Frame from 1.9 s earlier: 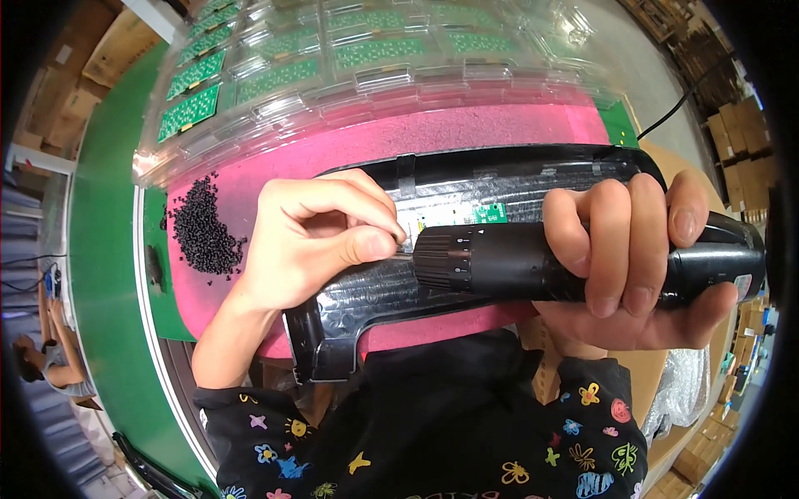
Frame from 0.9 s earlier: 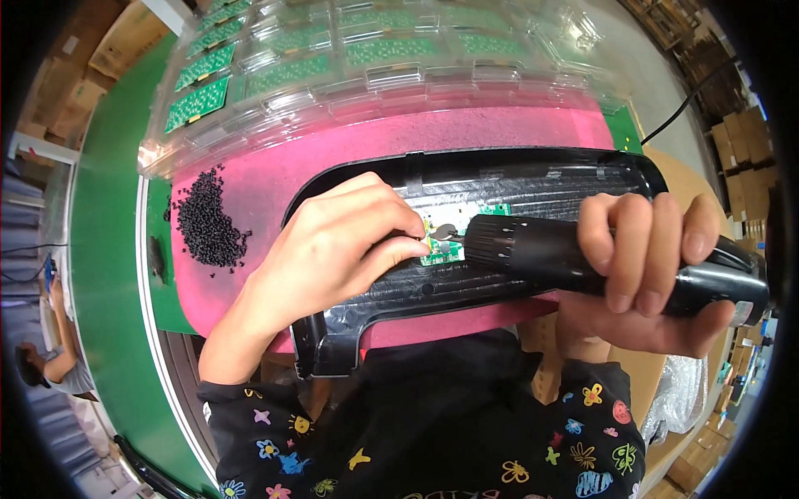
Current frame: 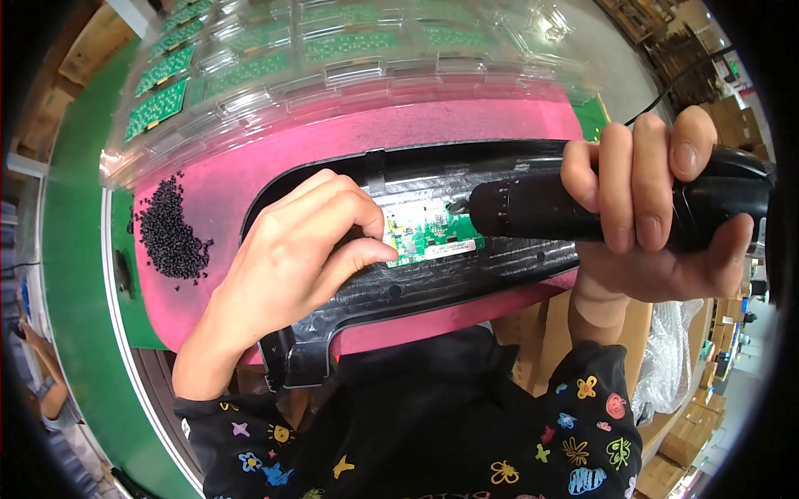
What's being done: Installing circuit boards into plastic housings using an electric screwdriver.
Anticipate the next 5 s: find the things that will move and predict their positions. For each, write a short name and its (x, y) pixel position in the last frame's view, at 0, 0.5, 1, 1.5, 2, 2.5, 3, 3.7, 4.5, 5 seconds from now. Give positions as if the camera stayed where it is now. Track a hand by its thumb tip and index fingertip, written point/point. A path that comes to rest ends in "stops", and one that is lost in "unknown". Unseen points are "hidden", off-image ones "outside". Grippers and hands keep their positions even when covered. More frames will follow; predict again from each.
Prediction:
black electric screwdriver: (612, 207) (565, 258) (602, 232) (619, 157) (607, 139) (631, 225) (575, 266) (528, 153) (488, 90) (522, 93)
left hand: (390, 252)/(366, 230) (401, 285)/(378, 250) (387, 258)/(372, 233) (389, 276)/(379, 257) (380, 266)/(374, 254) (387, 269)/(378, 252) (395, 280)/(390, 259) (346, 179)/(337, 182) (367, 234)/(361, 226) (366, 241)/(351, 230)
right hand: (743, 267)/(692, 168) (724, 327)/(706, 231) (747, 282)/(672, 152) (649, 138)/(582, 107) (618, 133)/(557, 107) (680, 222)/(613, 192) (731, 316)/(701, 229) (592, 126)/(470, 98) (412, 86)/(396, 98) (432, 114)/(400, 103)

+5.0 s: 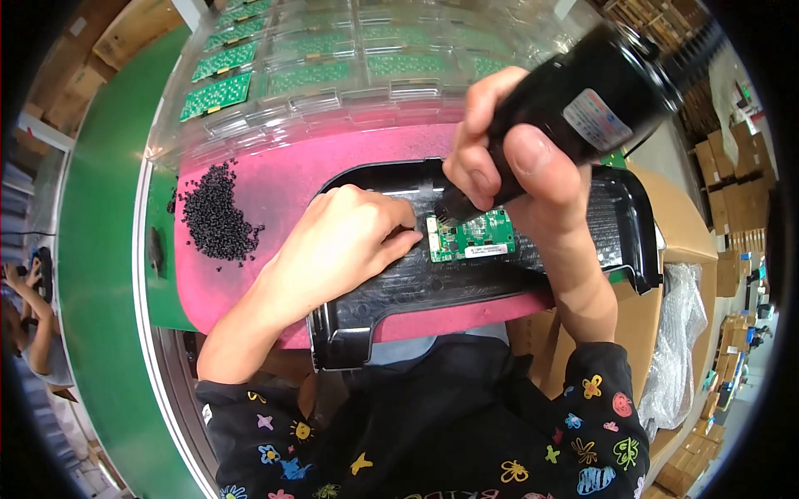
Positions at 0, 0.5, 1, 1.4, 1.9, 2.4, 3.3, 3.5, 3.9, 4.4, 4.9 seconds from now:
black electric screwdriver: (562, 119) (595, 191) (592, 216) (581, 197) (584, 213) (582, 215) (650, 227) (640, 222) (636, 216) (578, 130) (562, 125)
black plastic housing with circuit board: (474, 240) (474, 240) (474, 240) (474, 240) (474, 240) (474, 240) (474, 240) (474, 240) (474, 240) (489, 277) (393, 47)
left hand: (411, 238)/(398, 227) (424, 239)/(420, 224) (427, 251)/(426, 237) (416, 236)/(425, 218) (404, 230)/(414, 219) (418, 246)/(434, 216) (422, 223)/(436, 153) (382, 170)/(387, 105) (374, 179)/(380, 121) (393, 226)/(388, 208) (133, 287)/(117, 256)
right hand: (510, 126)/(472, 117) (714, 213)/(636, 137) (719, 253)/(645, 171) (637, 207)/(552, 166) (523, 297)/(488, 207) (622, 274)/(535, 191) (706, 260)/(652, 188) (682, 225)/(623, 177) (654, 228)/(595, 173) (633, 138)/(614, 125) unknown

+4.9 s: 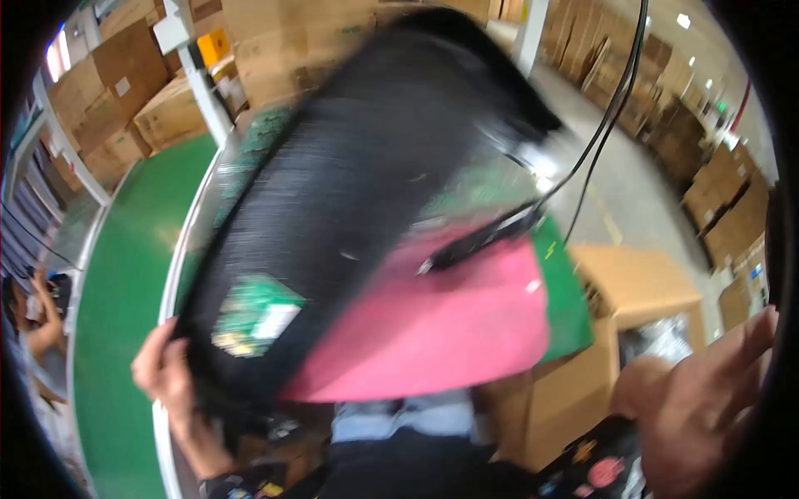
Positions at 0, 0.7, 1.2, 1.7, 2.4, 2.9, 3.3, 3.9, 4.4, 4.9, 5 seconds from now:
black plastic housing with circuit board: (343, 212) (111, 355) hidden hidden hidden hidden hidden (114, 410) stops
black plastic housing: hidden hidden hidden (608, 401) (610, 378) (737, 361) (600, 292) (424, 337) (426, 336) (420, 335) (420, 335)
green circuit board: hidden (345, 135) (345, 135) (345, 135) (345, 135) (345, 135) (345, 135) (345, 135) (355, 135) (335, 168) (333, 211)
bubble wrap sheet: (655, 339) (655, 339) (655, 339) (677, 431) (638, 393) stops
left hand: (171, 343)/(164, 320) (121, 368)/(123, 365) (172, 340)/(169, 332) (322, 357)/(332, 356) (360, 370)/(369, 370) (369, 381)/(380, 381) (319, 393)/(322, 368) (361, 307)/(357, 295) (363, 306)/(356, 294) (345, 277)/(336, 243) (330, 262)/(322, 219)

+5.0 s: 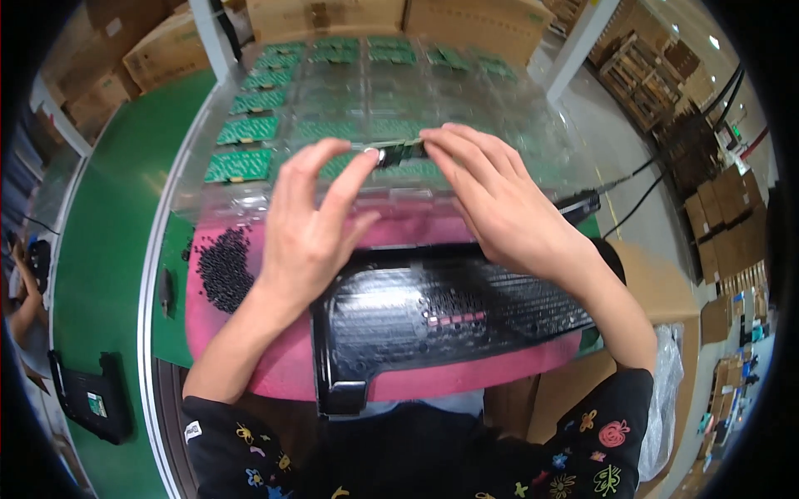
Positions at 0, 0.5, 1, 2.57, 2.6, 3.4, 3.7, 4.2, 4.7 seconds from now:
black electric screwdriver: (568, 210) (568, 210) (568, 210) (543, 215) (546, 211) (549, 235) (545, 249) (536, 261) (536, 255)
green circuit board: (399, 152) (476, 260) (463, 300) (453, 310) stops
left hand: (368, 217)/(375, 162) (411, 281)/(423, 234) (413, 323)/(423, 287) (263, 316)/(272, 290) (264, 315)/(273, 291) (418, 269)/(425, 254) (409, 267)/(414, 259) (411, 297)/(416, 281) (412, 300)/(423, 279)
right hand: (470, 195)/(442, 143) (516, 273)/(525, 218) (489, 325)/(493, 280) (586, 211)/(591, 178) (588, 205)/(596, 172) (627, 195)/(589, 168) (634, 231)/(599, 193) (631, 271)/(603, 227) (617, 280)/(586, 229)

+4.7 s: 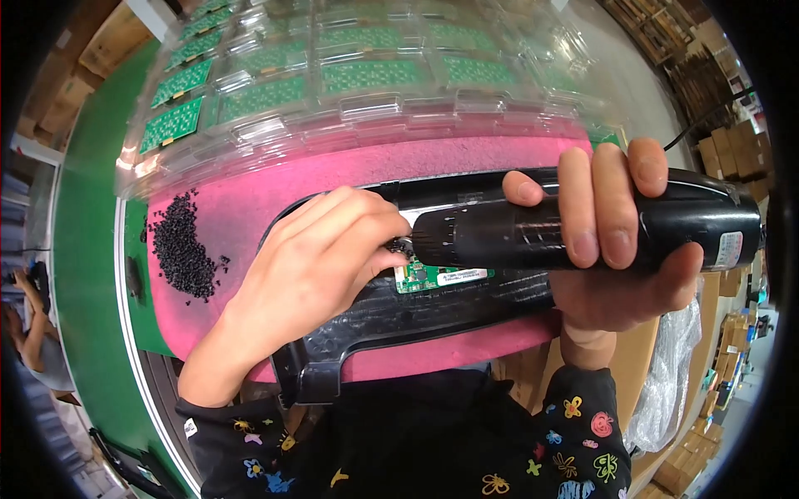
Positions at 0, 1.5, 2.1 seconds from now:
black electric screwdriver: (574, 225) (617, 141) (323, 20)
left hand: (383, 257)/(390, 230) (382, 282)/(383, 270) (348, 237)/(360, 235)
right hand: (696, 271)/(645, 165) (534, 162)/(525, 137) (476, 288)/(501, 105)

